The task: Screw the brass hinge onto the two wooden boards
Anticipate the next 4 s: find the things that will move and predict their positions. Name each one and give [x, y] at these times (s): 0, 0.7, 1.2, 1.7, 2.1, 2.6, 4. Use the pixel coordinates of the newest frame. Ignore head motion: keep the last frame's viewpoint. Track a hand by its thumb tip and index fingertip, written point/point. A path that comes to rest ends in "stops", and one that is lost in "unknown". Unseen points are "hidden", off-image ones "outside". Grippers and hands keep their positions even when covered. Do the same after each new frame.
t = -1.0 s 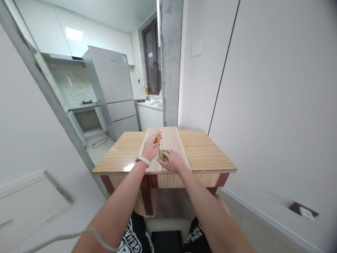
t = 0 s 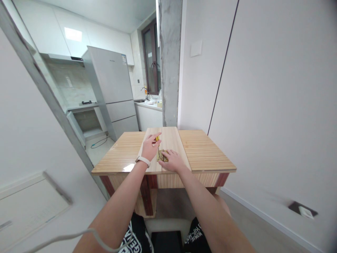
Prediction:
yellow and black screwdriver: [158, 141] [157, 142] [157, 141] [156, 139] [158, 152] [154, 149] hidden
left hand: [160, 140]/[162, 133] [160, 141]/[161, 133] [159, 141]/[160, 132] [159, 138]/[159, 134] [159, 154]/[160, 153] [156, 150]/[155, 151] [172, 148]/[172, 149]

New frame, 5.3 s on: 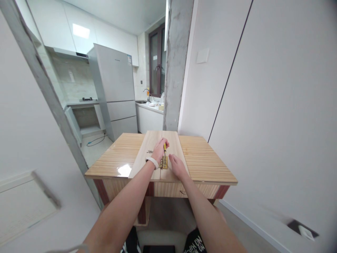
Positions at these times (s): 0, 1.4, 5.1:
left hand: [166, 140]/[169, 145] [161, 171]/[158, 163] [162, 174]/[158, 165]
right hand: [171, 156]/[169, 162] [161, 139]/[159, 146] [162, 153]/[165, 148]

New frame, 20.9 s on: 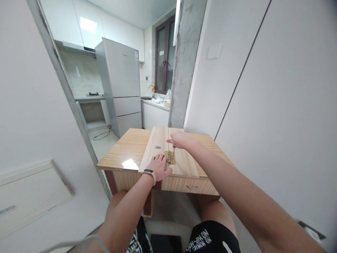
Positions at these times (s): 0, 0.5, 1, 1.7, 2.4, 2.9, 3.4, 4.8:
right hand: [168, 142]/[173, 141] [175, 145]/[172, 142] [172, 143]/[174, 141] [171, 143]/[173, 141] [168, 143]/[173, 141] [173, 147]/[175, 143] [175, 147]/[174, 143] [178, 151]/[175, 144]

